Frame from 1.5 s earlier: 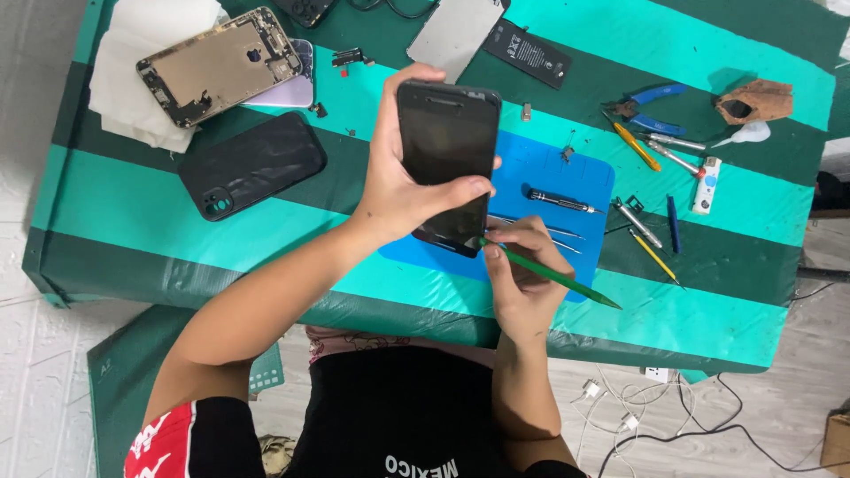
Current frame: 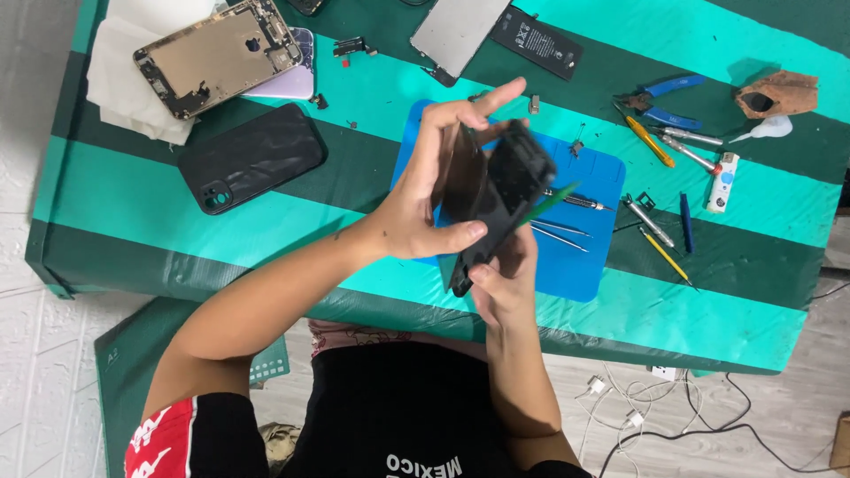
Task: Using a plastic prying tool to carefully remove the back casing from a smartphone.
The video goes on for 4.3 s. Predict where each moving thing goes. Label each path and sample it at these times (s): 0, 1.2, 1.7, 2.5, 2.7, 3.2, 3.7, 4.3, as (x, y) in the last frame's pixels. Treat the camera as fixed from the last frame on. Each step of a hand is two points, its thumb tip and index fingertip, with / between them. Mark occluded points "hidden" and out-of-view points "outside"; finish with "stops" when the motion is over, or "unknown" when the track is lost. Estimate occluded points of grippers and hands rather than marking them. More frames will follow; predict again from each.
black smartphone: (494, 206) (561, 258) (564, 230) (497, 170) (495, 168) (470, 158) (468, 168) (457, 155)
green plastic prying tool: (542, 208) hidden hidden (545, 218) (540, 216) (548, 254) (529, 308) (533, 297)
left hand: (483, 221)/(486, 132) (419, 260)/(427, 100) (486, 268)/(495, 92) (494, 204)/(491, 102) (497, 199)/(486, 97) (460, 132)/(427, 58) (458, 145)/(436, 64) (451, 143)/(428, 51)
right hand: (474, 270)/(490, 208) (492, 265)/(543, 199) (490, 269)/(554, 209) (482, 240)/(502, 187) (484, 237)/(499, 180) (473, 241)/(499, 199) (482, 245)/(497, 224) (470, 247)/(495, 220)

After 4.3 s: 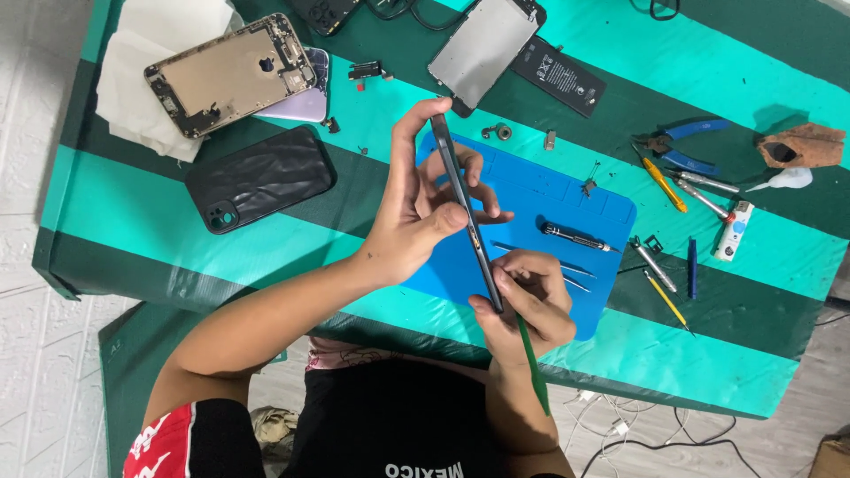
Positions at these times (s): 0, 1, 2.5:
black smartphone: (467, 214) (487, 280) (491, 248)
green plastic prying tool: (531, 358) (738, 248) (642, 363)
left hand: (463, 213)/(446, 111) (489, 344)/(526, 213) (509, 295)/(505, 210)
right hand: (473, 299)/(500, 275) (658, 271)/(630, 258) (600, 337)/(587, 317)

